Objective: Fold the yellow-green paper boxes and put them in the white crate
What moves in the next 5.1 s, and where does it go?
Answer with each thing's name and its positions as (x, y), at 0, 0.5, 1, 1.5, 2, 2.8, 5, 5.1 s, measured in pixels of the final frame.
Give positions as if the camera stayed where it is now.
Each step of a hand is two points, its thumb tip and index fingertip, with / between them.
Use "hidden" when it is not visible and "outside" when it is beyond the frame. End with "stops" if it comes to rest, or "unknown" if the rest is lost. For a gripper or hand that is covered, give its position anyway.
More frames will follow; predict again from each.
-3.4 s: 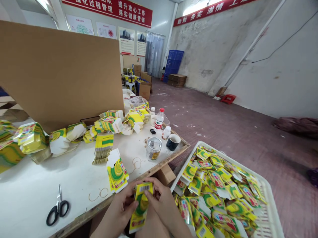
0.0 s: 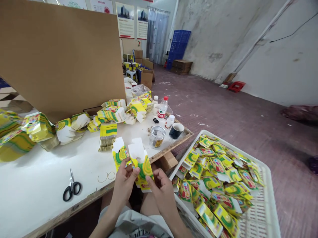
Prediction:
yellow-green paper box: (142, 169) (148, 181) (151, 197) (151, 188) (152, 191) (186, 179) hidden hidden
yellow-green paper box: (120, 156) (120, 156) (120, 156) (120, 156) (120, 156) (120, 156) (141, 167) (142, 169)
left hand: (140, 166)/(135, 156) (144, 178)/(143, 167) (147, 185)/(143, 160) (148, 182)/(150, 168) (149, 183)/(151, 167) (135, 169)/(137, 159) (138, 167)/(134, 158) (138, 169)/(130, 156)
right hand: (146, 175)/(148, 178) (153, 179)/(152, 163) (156, 178)/(154, 185) (163, 176)/(156, 175) (155, 183)/(153, 171) (185, 169)/(183, 168) (145, 173)/(146, 178) (146, 174)/(147, 170)

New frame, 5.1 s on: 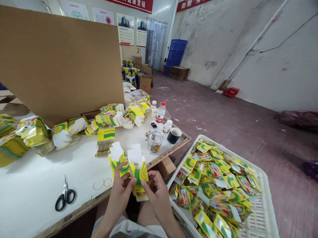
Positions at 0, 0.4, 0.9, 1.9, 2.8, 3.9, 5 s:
yellow-green paper box: (139, 176) (147, 196) (147, 193) (152, 196) hidden hidden hidden
yellow-green paper box: (119, 163) (119, 163) (119, 163) (119, 163) (128, 167) (143, 191) (148, 196)
left hand: (136, 176)/(127, 162) (142, 194)/(141, 180) (144, 189)/(144, 173) (151, 192)/(151, 174) (119, 170)/(120, 161) (143, 190)/(142, 177) (148, 191)/(147, 172)
right hand: (143, 181)/(145, 177) (152, 182)/(150, 178) (160, 175)/(157, 169) (155, 178)/(154, 176) (138, 167)/(138, 166) (150, 179)/(149, 173) (152, 175)/(148, 169)

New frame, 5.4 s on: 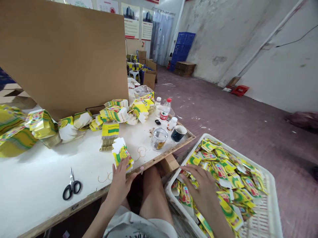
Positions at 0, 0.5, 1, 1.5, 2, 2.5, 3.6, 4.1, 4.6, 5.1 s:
yellow-green paper box: (122, 155) (132, 159) (138, 173) (142, 174) (148, 186) (147, 188) hidden hidden hidden hidden
yellow-green paper box: hidden (121, 158) (121, 158) (121, 158) (121, 158) (121, 158) (126, 160) (129, 160) (131, 171) (135, 175)
left hand: (135, 171)/(131, 156) (127, 168)/(122, 155) (134, 168)/(138, 165) (141, 174)/(133, 156) (145, 185)/(142, 164) (147, 183)/(148, 168) (130, 175)/(132, 164) (124, 163)/(120, 153) (123, 163)/(130, 160) (132, 165)/(132, 164)
right hand: (179, 172)/(177, 169) (140, 160)/(141, 159) (144, 173)/(144, 173) (148, 173)/(150, 162) (154, 169)/(150, 168) (151, 177)/(149, 167) (136, 161)/(137, 156) (137, 159)/(137, 158) (138, 165)/(137, 164) (139, 170)/(139, 172)

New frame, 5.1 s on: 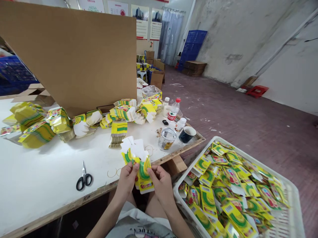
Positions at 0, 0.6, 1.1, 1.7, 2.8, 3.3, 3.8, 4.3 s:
yellow-green paper box: (144, 173) (154, 186) (153, 185) (159, 187) hidden hidden hidden hidden
yellow-green paper box: (130, 155) (130, 155) (130, 155) (130, 155) (143, 160) (147, 169) (152, 184) (156, 189)
left hand: (141, 163)/(141, 162) (151, 183)/(150, 161) (151, 179)/(153, 165) (157, 181)/(156, 167) (134, 163)/(132, 153) (144, 163)/(146, 163) (150, 179)/(151, 166) (154, 186)/(152, 161)
right hand: (148, 168)/(147, 171) (159, 169)/(156, 172) (158, 173)/(156, 163) (161, 170)/(161, 168) (150, 162)/(150, 163) (149, 172)/(150, 173) (159, 174)/(156, 166) (161, 170)/(159, 175)

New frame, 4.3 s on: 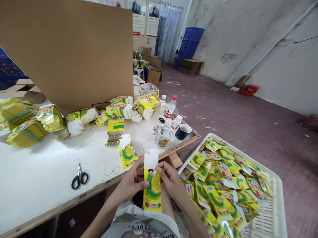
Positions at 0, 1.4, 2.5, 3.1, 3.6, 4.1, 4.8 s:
yellow-green paper box: (128, 153) (128, 153) (140, 163) (146, 164) (151, 180) (153, 178) (154, 183)
left hand: (151, 183)/(149, 158) (152, 177)/(152, 164) (135, 162)/(139, 158) (142, 164)/(134, 151) (147, 176)/(146, 164) (149, 174)/(150, 158) (151, 176)/(152, 161)
right hand: (158, 167)/(155, 171) (154, 171)/(152, 163) (148, 165)/(147, 163) (149, 169)/(150, 171) (155, 170)/(151, 163) (161, 161)/(158, 155) (158, 165)/(156, 162)

